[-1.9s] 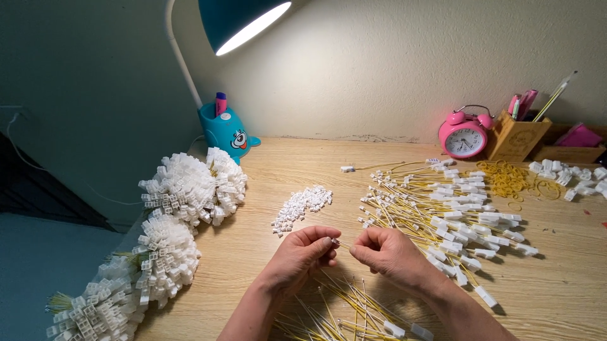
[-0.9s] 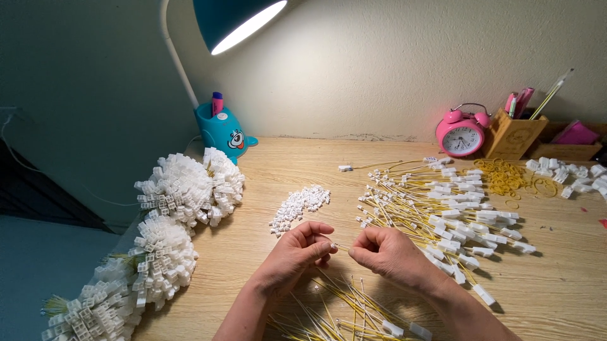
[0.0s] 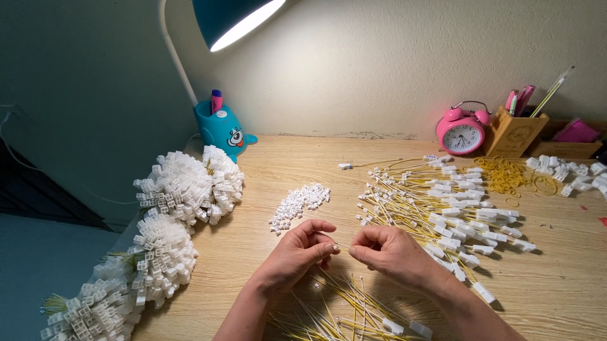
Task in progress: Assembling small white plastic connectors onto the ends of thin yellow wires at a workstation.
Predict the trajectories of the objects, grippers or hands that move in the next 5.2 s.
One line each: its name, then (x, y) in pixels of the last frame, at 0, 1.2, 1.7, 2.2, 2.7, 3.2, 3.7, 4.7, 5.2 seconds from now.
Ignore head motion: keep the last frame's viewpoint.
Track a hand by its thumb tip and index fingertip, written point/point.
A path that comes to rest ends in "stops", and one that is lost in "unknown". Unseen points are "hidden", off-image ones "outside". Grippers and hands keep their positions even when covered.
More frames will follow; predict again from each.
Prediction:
yellow and white wire pair with plug: (344, 246) (355, 258) (351, 254) (352, 256) (376, 222) (384, 240) (384, 240) hidden hidden
small white plastic connector: (336, 247) (344, 255) (343, 253) (347, 256) hidden hidden hidden hidden hidden
yellow and white wire pair with plug: hidden hidden hidden hidden hidden (382, 306) (389, 265) (350, 240) (357, 239)
left hand: (334, 246)/(334, 231) (341, 255)/(341, 236) (341, 253)/(340, 235) (344, 255)/(344, 238) (334, 242)/(334, 223) (334, 243)/(338, 230) (332, 236)/(334, 229) (342, 229)/(343, 235) (325, 221)/(335, 223)
right hand: (351, 251)/(357, 260) (367, 259)/(373, 266) (356, 254)/(362, 264) (353, 255)/(362, 267) (372, 229)/(375, 212) (416, 337)/(424, 327) (432, 303)/(443, 305) (384, 261)/(392, 263) (396, 266)/(403, 267)

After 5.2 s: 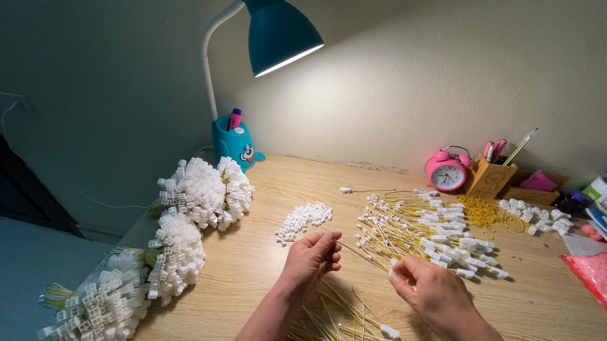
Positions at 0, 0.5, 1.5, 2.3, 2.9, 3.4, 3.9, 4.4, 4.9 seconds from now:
left hand: (334, 233)/(341, 236) (345, 240)/(349, 240) (344, 242)/(344, 249) stops
right hand: (393, 279)/(399, 281) (346, 245)/(348, 253) (346, 246)/(349, 254) (345, 251)/(345, 253) (347, 248)/(348, 251) (347, 246)/(349, 250) (347, 249)/(348, 255) (345, 249)/(342, 252) (346, 251)/(345, 257)

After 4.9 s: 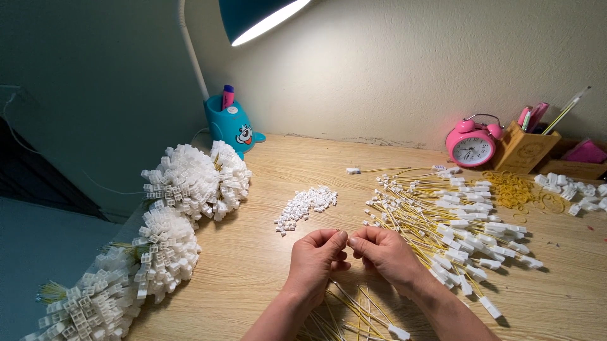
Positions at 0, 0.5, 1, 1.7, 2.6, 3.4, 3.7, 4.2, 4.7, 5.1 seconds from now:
left hand: (346, 233)/(343, 238) (346, 234)/(342, 237) (296, 224)/(296, 218) (311, 232)/(311, 240) (328, 227)/(327, 228) (330, 230)/(329, 228) (330, 230)/(328, 228) (331, 231)/(332, 224) stops

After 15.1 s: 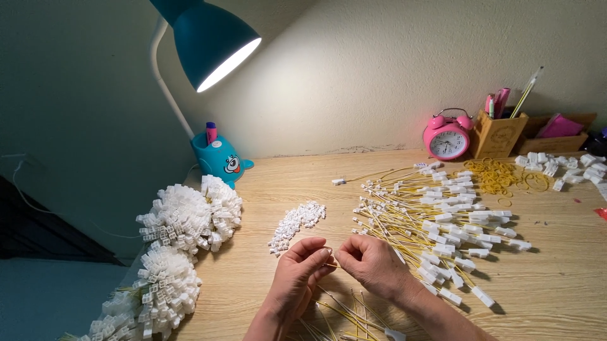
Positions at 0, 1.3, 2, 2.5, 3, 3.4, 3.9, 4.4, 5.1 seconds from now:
yellow and white wire pair with plug: (336, 258) (333, 254) (336, 252) (337, 251) (336, 249) (337, 250) (337, 250) (337, 250) (388, 266)
small white plastic connector: (329, 250) (321, 247) (325, 248) (326, 247) (326, 247) (327, 248) (328, 248) (331, 248) (366, 255)
left hand: (328, 253)/(323, 244) (318, 247)/(317, 238) (321, 249)/(320, 240) (322, 249)/(321, 241) (322, 248)/(323, 241) (323, 249)/(324, 244) (324, 249)/(323, 244) (326, 249)/(326, 244) (333, 258)/(338, 252)
right hand: (338, 254)/(343, 265) (333, 255)/(333, 259) (336, 254)/(342, 259) (337, 251)/(344, 259) (338, 251)/(343, 256) (337, 252)/(344, 259) (337, 251)/(344, 258) (335, 248)/(343, 261) (392, 338)/(404, 331)

